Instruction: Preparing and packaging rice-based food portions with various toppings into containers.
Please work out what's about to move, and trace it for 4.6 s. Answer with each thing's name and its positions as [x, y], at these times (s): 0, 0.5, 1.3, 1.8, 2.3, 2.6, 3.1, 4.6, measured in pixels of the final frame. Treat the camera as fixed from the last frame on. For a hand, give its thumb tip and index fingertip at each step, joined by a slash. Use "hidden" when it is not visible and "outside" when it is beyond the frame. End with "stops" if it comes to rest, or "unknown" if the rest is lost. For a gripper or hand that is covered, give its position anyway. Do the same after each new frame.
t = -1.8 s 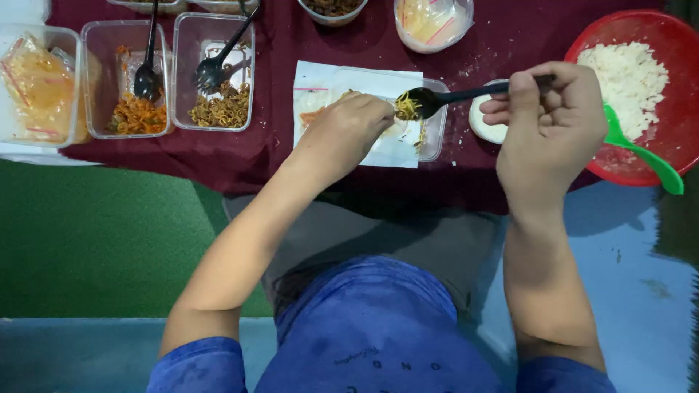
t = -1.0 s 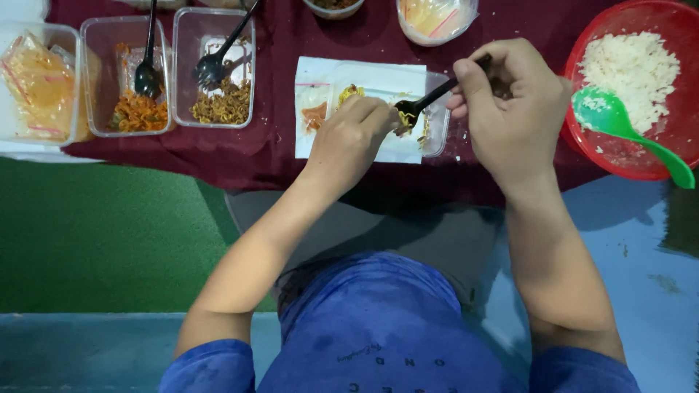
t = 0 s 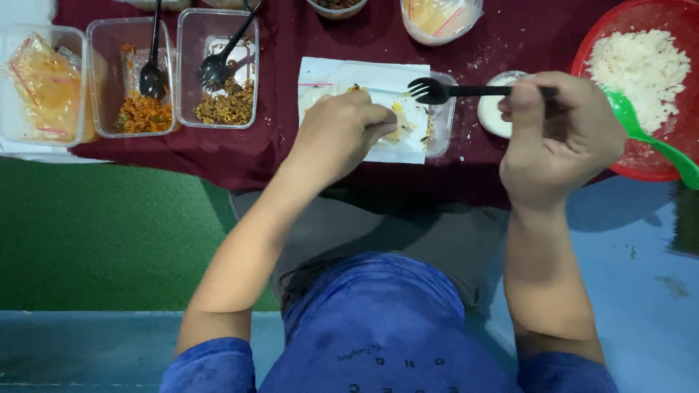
black plastic fork: [475, 91] [452, 107] [452, 109] [458, 113] [489, 100] [423, 109] [423, 129] [436, 94]
small zip bag of yellow topping: [389, 122] [364, 106] [355, 104] [390, 115] [379, 106] [355, 102] [354, 105] [393, 119]
left hand: [391, 129]/[391, 124] [365, 118]/[356, 116] [354, 103]/[352, 105] [394, 119]/[382, 122] [369, 105]/[371, 111] [348, 104]/[343, 105] [339, 107]/[334, 106] [395, 122]/[390, 121]
right hand: [528, 79]/[523, 85] [481, 99]/[484, 102] [505, 105]/[505, 110] [497, 113]/[498, 115] [531, 93]/[523, 100] [436, 128]/[434, 130] [457, 117]/[455, 116] [459, 70]/[460, 77]

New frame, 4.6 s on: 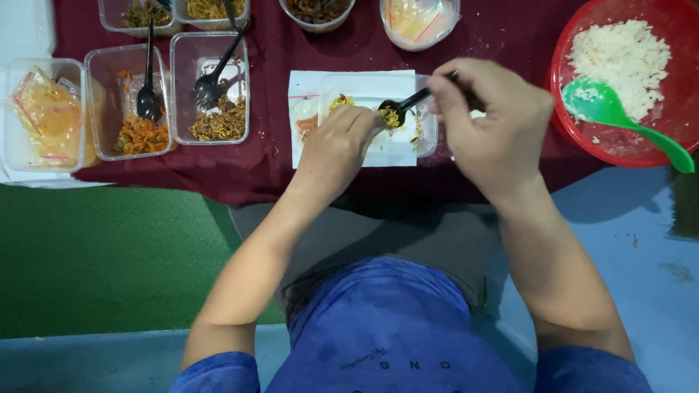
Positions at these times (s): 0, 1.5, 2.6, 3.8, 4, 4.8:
black plastic fork: [415, 98] [410, 101] [426, 94] [410, 131] stops
small zip bag of yellow topping: [380, 124] hidden [377, 113] [354, 98] [353, 103] [396, 184]
left hand: [382, 128]/[377, 127] [407, 108]/[389, 98] [391, 122]/[378, 80] [348, 94]/[349, 75] [340, 102]/[341, 96] [383, 166]/[380, 138]
right hand: [434, 74]/[436, 80] [422, 79]/[427, 83] [456, 69]/[454, 71] [439, 128]/[466, 107] [442, 142]/[461, 131] [401, 179]/[403, 171]

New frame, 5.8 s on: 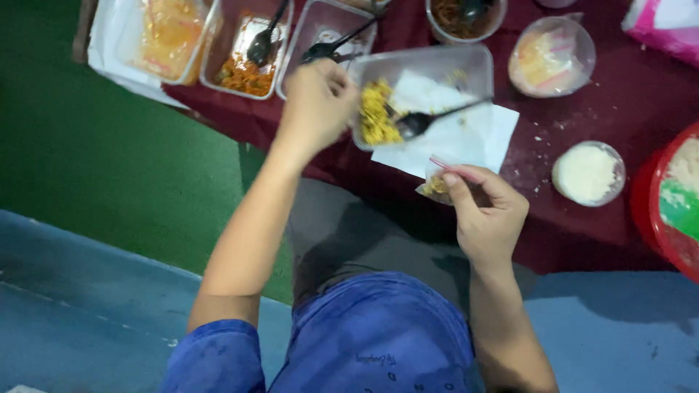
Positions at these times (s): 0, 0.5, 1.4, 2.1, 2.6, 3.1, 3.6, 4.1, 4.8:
black plastic fork: [439, 116] hidden hidden outside outside outside hidden hidden hidden
clear tub of yellow shreds: [422, 100] [376, 57] outside stops
small zip bag of yellow topping: [437, 182] [400, 163] [448, 172] [471, 216] [469, 226] [464, 220] [448, 211] [449, 138] [458, 137]
left hand: [350, 88]/[353, 94] [232, 28]/[224, 22] [359, 101]/[355, 98] [473, 209]/[474, 209] [467, 216]/[469, 221] [462, 212]/[460, 212] [446, 190]/[443, 188] [408, 135]/[393, 100] [426, 140]/[416, 110]
right hand: [450, 173]/[447, 171] [405, 153]/[406, 149] [462, 159]/[460, 155] [481, 211]/[485, 211] [483, 220]/[484, 222] [481, 207]/[475, 216] [457, 195]/[460, 194] [463, 151]/[480, 135] [448, 154]/[471, 135]

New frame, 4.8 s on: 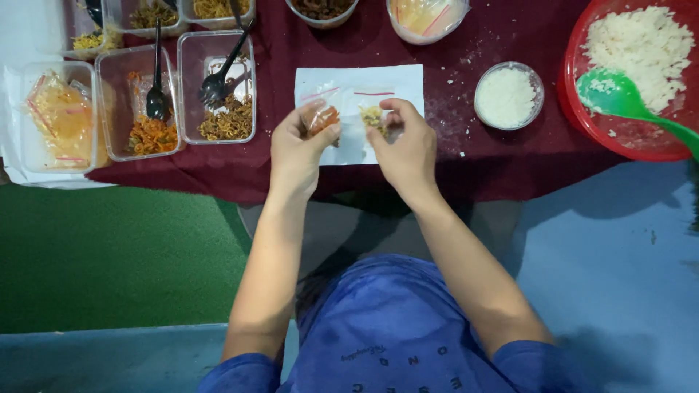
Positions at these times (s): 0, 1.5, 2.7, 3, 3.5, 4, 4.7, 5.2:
small zip bag of yellow topping: [372, 112] [407, 157] outside outside outside stops
small zip bag of orange topping: [320, 114] [394, 168] outside outside outside stops
small clear cup of rice: [509, 96] [505, 98] outside outside outside outside stops
left hand: [343, 127]/[324, 103] [409, 151]/[406, 148] outside outside outside outside outside outside
right hand: [368, 133]/[381, 106] [475, 115]/[555, 79] outside outside outside outside outside outside

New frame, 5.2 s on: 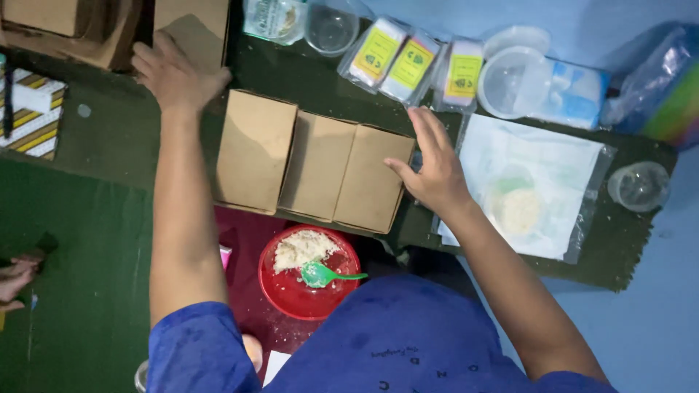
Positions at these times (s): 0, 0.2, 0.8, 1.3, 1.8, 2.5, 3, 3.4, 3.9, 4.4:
brown clamshell food box: [190, 27] [197, 26] [356, 150] [478, 178] [475, 176] [385, 178] [375, 181] [373, 182] [365, 180] [360, 179]
left hand: [230, 75]/[161, 34] [232, 77]/[159, 31] [393, 191]/[328, 153] [473, 217]/[449, 186] [460, 240]/[439, 187] [332, 224]/[336, 212] [404, 218]/[407, 216] [409, 208]/[412, 204] [415, 207]/[416, 202] [416, 206]/[418, 206]
right hand: [389, 159]/[409, 112] [414, 170]/[440, 128] [457, 223]/[472, 186] [487, 220]/[499, 193] [482, 224]/[497, 191] [447, 213]/[436, 203] [430, 230]/[430, 215] [429, 220]/[430, 220] [425, 207]/[428, 209] [424, 203]/[433, 199]

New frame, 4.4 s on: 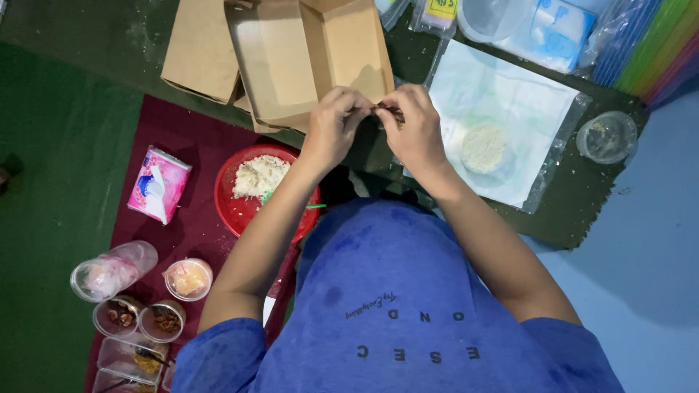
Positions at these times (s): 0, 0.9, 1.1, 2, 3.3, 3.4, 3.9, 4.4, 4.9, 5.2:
small zip bag of yellow topping: [405, 105] [405, 105] [405, 105] [405, 105] [405, 105] [405, 105] [405, 105] [405, 105] [402, 107] [397, 140]
brown clamshell food box: [310, 60] [311, 57] [317, 55] [315, 51] [376, 80] [397, 83] [501, 83] [490, 78] [501, 83] [453, 83]
closed brown food box: [352, 84] [352, 84] [352, 84] [352, 84] [352, 84] [352, 84] [343, 81] [292, 59] stops
closed brown food box: [278, 63] [278, 63] [278, 63] [278, 63] [278, 63] [278, 63] [281, 66] [230, 44] stops
closed brown food box: [199, 48] [199, 48] [199, 48] [199, 48] [199, 48] [199, 48] [214, 36] [152, 24] stops
left hand: [369, 109]/[371, 107] [368, 111]/[370, 110] [361, 115]/[371, 111] [360, 117]/[360, 119] [306, 121]/[291, 84] [313, 121]/[303, 87] [361, 124]/[380, 82] [310, 94]/[327, 50] [401, 114]/[372, 69] [384, 129]/[371, 111]
right hand: [379, 109]/[388, 102] [383, 111]/[384, 108] [384, 113]/[382, 110] [372, 125]/[375, 120] [412, 131]/[426, 119] [436, 138]/[448, 117] [504, 155]/[531, 125] [505, 150]/[529, 122] [512, 148]/[537, 129] [481, 147]/[502, 123]

